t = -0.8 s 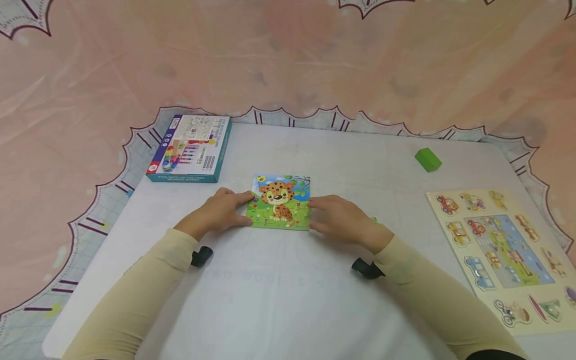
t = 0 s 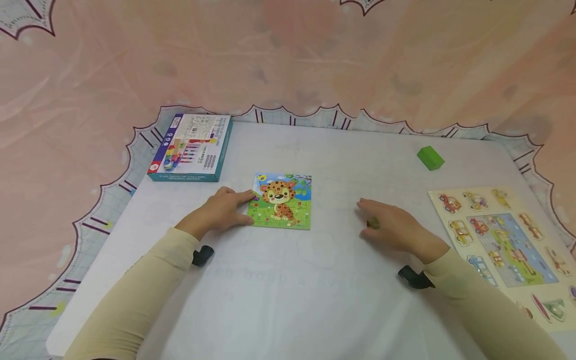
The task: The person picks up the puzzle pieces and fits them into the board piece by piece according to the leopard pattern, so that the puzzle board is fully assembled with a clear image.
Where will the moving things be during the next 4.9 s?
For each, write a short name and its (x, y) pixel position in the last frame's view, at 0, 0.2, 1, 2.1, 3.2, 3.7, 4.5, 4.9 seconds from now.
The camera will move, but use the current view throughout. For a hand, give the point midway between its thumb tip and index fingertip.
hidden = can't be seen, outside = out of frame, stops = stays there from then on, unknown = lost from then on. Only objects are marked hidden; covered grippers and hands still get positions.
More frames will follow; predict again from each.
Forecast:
green jigsaw puzzle piece: (373, 225) (377, 225) (376, 225) (338, 221) (301, 213) stops
right hand: (353, 218) (362, 221) (366, 224) (328, 217) (290, 210) (286, 210) (288, 212) (293, 212)

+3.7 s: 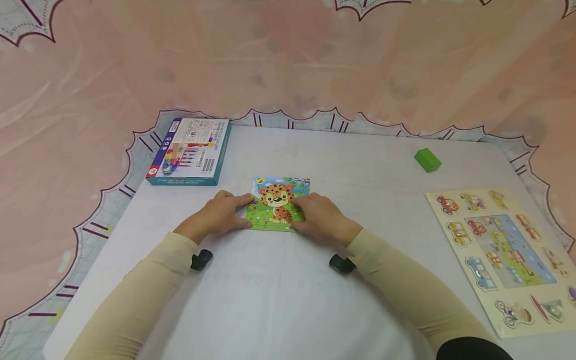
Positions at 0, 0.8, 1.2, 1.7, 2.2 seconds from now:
right hand: (285, 213) (286, 215) (291, 215) (313, 214) (334, 210)

